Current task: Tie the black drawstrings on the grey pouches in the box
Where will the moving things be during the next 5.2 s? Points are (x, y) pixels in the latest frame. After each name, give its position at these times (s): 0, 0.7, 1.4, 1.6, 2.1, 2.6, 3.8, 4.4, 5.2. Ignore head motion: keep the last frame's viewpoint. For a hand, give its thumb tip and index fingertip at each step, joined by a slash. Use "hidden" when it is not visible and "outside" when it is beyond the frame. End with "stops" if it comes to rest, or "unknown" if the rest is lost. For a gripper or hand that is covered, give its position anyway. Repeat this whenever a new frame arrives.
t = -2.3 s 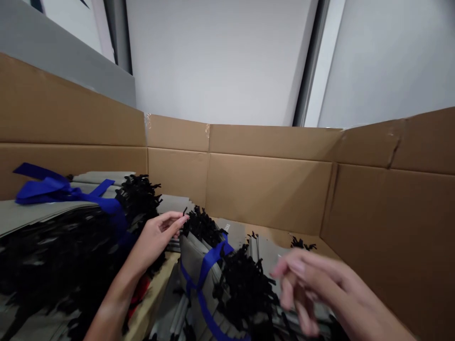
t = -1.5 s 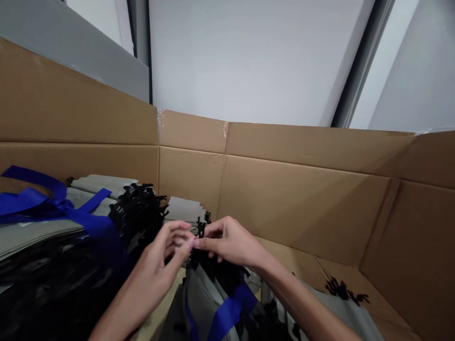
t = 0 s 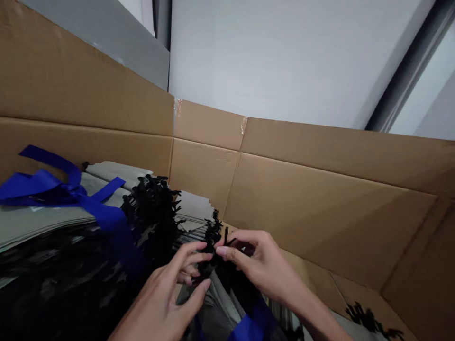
black drawstring of grey pouch: (217, 251) (215, 266) (202, 249) (204, 262) (208, 246) (205, 241) (221, 244) (216, 247) (213, 243)
left hand: (204, 276)/(206, 247) (206, 278)/(211, 250) (209, 258)/(206, 267) (207, 260)/(206, 267) (211, 248)/(213, 251) (217, 246)/(203, 205) (220, 252)/(220, 268) (219, 250)/(214, 270) (206, 252)/(204, 244)
right hand: (216, 247)/(218, 259) (224, 274)/(218, 275) (206, 240)/(202, 233) (213, 263)/(206, 262) (214, 250)/(211, 245) (211, 252)/(206, 237) (225, 229)/(227, 229) (219, 249)/(223, 247) (221, 250)/(221, 252)

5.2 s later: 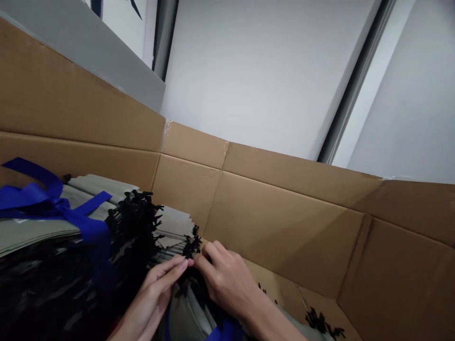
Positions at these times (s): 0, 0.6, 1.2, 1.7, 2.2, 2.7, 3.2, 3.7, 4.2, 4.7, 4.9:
black drawstring of grey pouch: (191, 258) (188, 263) (194, 264) (199, 265) (193, 264) (193, 266) (190, 265) (192, 265) stops
left hand: (184, 266)/(182, 259) (184, 268)/(182, 260) (199, 272)/(199, 280) (200, 270)/(196, 279) (196, 268)/(186, 281) (196, 269)/(188, 282) (191, 270)/(193, 270) (191, 274)/(193, 276) (196, 270)/(192, 270) (191, 273)/(185, 266) (192, 272)/(188, 268)
right hand: (198, 263)/(198, 265) (192, 268)/(192, 278) (199, 271)/(209, 288) (198, 269)/(201, 264) (188, 277)/(199, 272) (196, 274)/(195, 267) (196, 271)/(192, 269) (199, 271)/(193, 267) (197, 277)/(193, 272) stops

